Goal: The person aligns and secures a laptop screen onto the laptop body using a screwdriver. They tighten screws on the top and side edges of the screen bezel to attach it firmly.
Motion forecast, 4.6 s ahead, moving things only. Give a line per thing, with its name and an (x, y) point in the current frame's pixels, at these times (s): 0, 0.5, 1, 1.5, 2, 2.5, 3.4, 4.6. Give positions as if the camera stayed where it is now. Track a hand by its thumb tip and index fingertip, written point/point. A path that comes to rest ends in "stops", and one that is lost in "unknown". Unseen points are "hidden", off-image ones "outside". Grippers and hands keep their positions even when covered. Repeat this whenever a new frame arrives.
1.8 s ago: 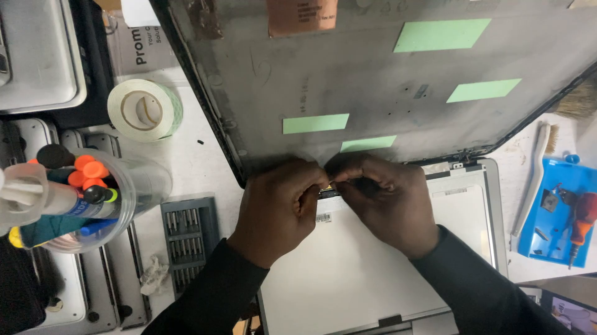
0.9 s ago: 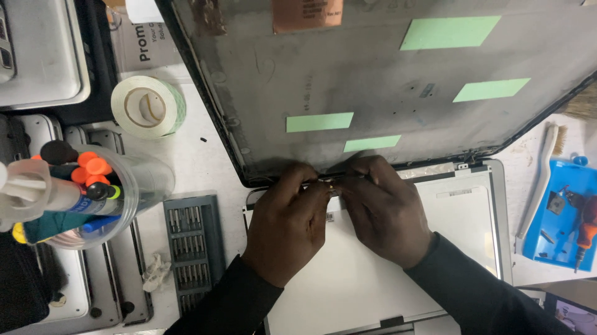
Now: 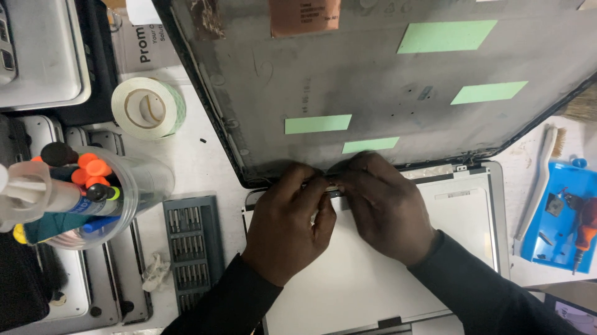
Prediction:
left hand: (321, 195)/(327, 188) (330, 191)/(326, 197) (320, 200)/(324, 204) (325, 206)/(330, 195) (330, 223)/(324, 200) (330, 224)/(324, 205) (336, 233)/(330, 205) outside/(253, 290)
right hand: (351, 182)/(333, 180) (350, 185)/(334, 182) (350, 196)/(340, 195) (359, 206)/(340, 199) (363, 217)/(348, 194) (347, 226)/(342, 198) (339, 246)/(330, 198) (498, 294)/(510, 267)

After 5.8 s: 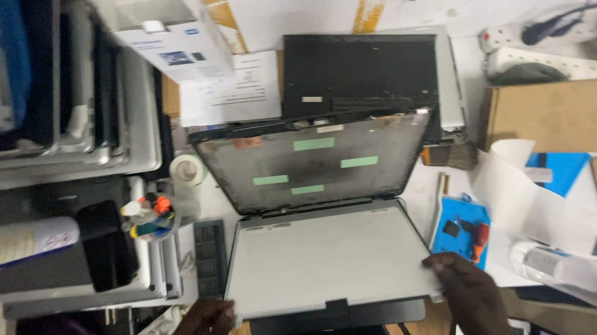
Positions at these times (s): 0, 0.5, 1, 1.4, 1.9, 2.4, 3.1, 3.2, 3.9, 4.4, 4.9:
laptop LCD screen panel: (328, 259) (311, 197) (313, 174) (315, 172) (315, 171) (318, 165) (321, 161) (321, 162) (310, 165) stops
left hand: (232, 316)/(234, 303) (193, 212)/(202, 199) (211, 189)/(208, 182) (212, 185)/(209, 179) (212, 184)/(207, 177) (210, 179)/(209, 171) (220, 170)/(208, 156) stops
right hand: (437, 265)/(427, 270) (421, 178)/(421, 190) (416, 145)/(421, 150) (419, 142)/(424, 150) (417, 139)/(423, 144) (418, 133)/(428, 138) (420, 126)/(440, 131) (418, 126)/(439, 130) (413, 126)/(431, 119) (404, 156)/(429, 128) (404, 154)/(420, 138)

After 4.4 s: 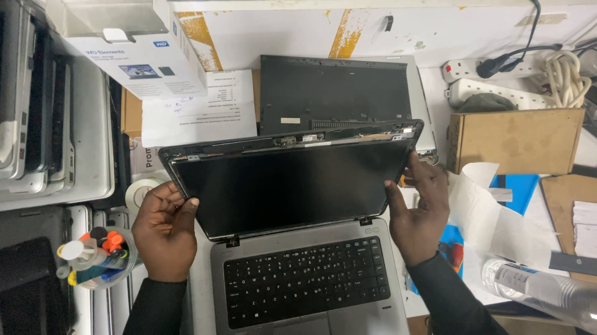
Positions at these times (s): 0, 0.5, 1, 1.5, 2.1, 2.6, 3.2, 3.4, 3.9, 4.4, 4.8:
right hand: (390, 181)/(414, 154) (389, 179)/(402, 163) (403, 161)/(412, 137) (402, 162)/(412, 135) (402, 156)/(414, 141) (407, 150)/(411, 145) (408, 137)/(422, 141) (408, 136)/(424, 144) (407, 129)/(423, 131) (396, 151)/(413, 135) (394, 164)/(408, 141)

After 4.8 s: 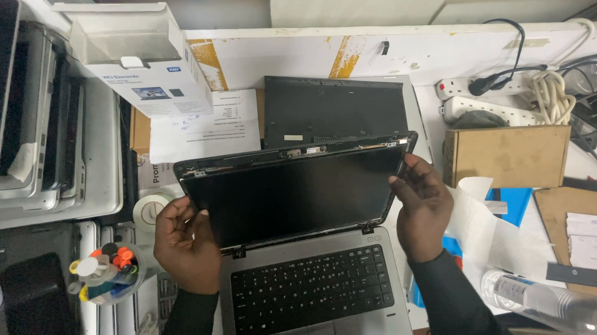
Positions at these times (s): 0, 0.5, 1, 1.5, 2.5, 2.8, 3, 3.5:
laptop LCD screen panel: (295, 197) (296, 197) (297, 195) (297, 193) (308, 194) stops
left hand: (203, 214)/(187, 200) (205, 214)/(187, 200) (208, 211)/(188, 199) (209, 209)/(189, 197) (227, 241)/(217, 213) (226, 245)/(216, 212) (231, 240)/(212, 211) (244, 241)/(204, 213)
right hand: (393, 180)/(406, 158) (399, 175)/(413, 162) (402, 158)/(411, 156) (406, 153)/(414, 156) (382, 205)/(397, 177) (383, 204)/(399, 183) (381, 208)/(399, 188) (375, 215)/(400, 181)

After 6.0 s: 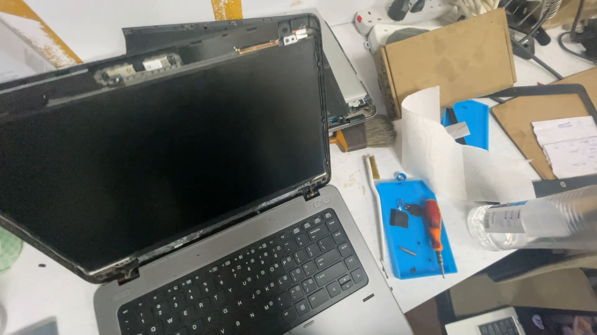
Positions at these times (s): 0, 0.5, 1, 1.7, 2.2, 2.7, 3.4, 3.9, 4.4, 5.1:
red and orange screwdriver: (435, 229) (435, 229) (435, 229) (443, 220) (438, 216) (485, 216) (446, 304) outside outside (302, 316)
metal screwdriver bit: (443, 274) (443, 274) (443, 274) (460, 270) (458, 266) (462, 252) (364, 330) outside outside outside

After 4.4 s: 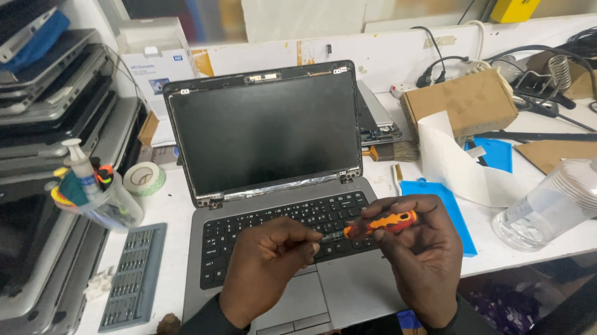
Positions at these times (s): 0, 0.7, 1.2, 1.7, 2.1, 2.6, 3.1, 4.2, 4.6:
red and orange screwdriver: (378, 226) (318, 224) (278, 247) (299, 246) (332, 230) (432, 202) (448, 222) (348, 226) (312, 237)
metal screwdriver bit: (317, 241) (130, 257) hidden hidden hidden hidden hidden hidden hidden
metal screwdriver bit: hidden hidden hidden (105, 298) (101, 296) (180, 292) (254, 288) (266, 260) (266, 261)
left hand: (316, 245)/(321, 241) (102, 275)/(117, 265) (123, 252)/(124, 253) (104, 293)/(105, 296) (97, 297)/(100, 297) (204, 286)/(208, 290) (248, 286)/(261, 290) (261, 261)/(261, 260) (260, 263)/(260, 262)
right hand: (377, 232)/(395, 215) (311, 219)/(295, 209) (266, 254)/(253, 251) (288, 251)/(275, 238) (320, 236)/(314, 222) (420, 201)/(431, 166) (439, 228)/(439, 227) (336, 205)/(332, 220) (309, 221)/(308, 212)

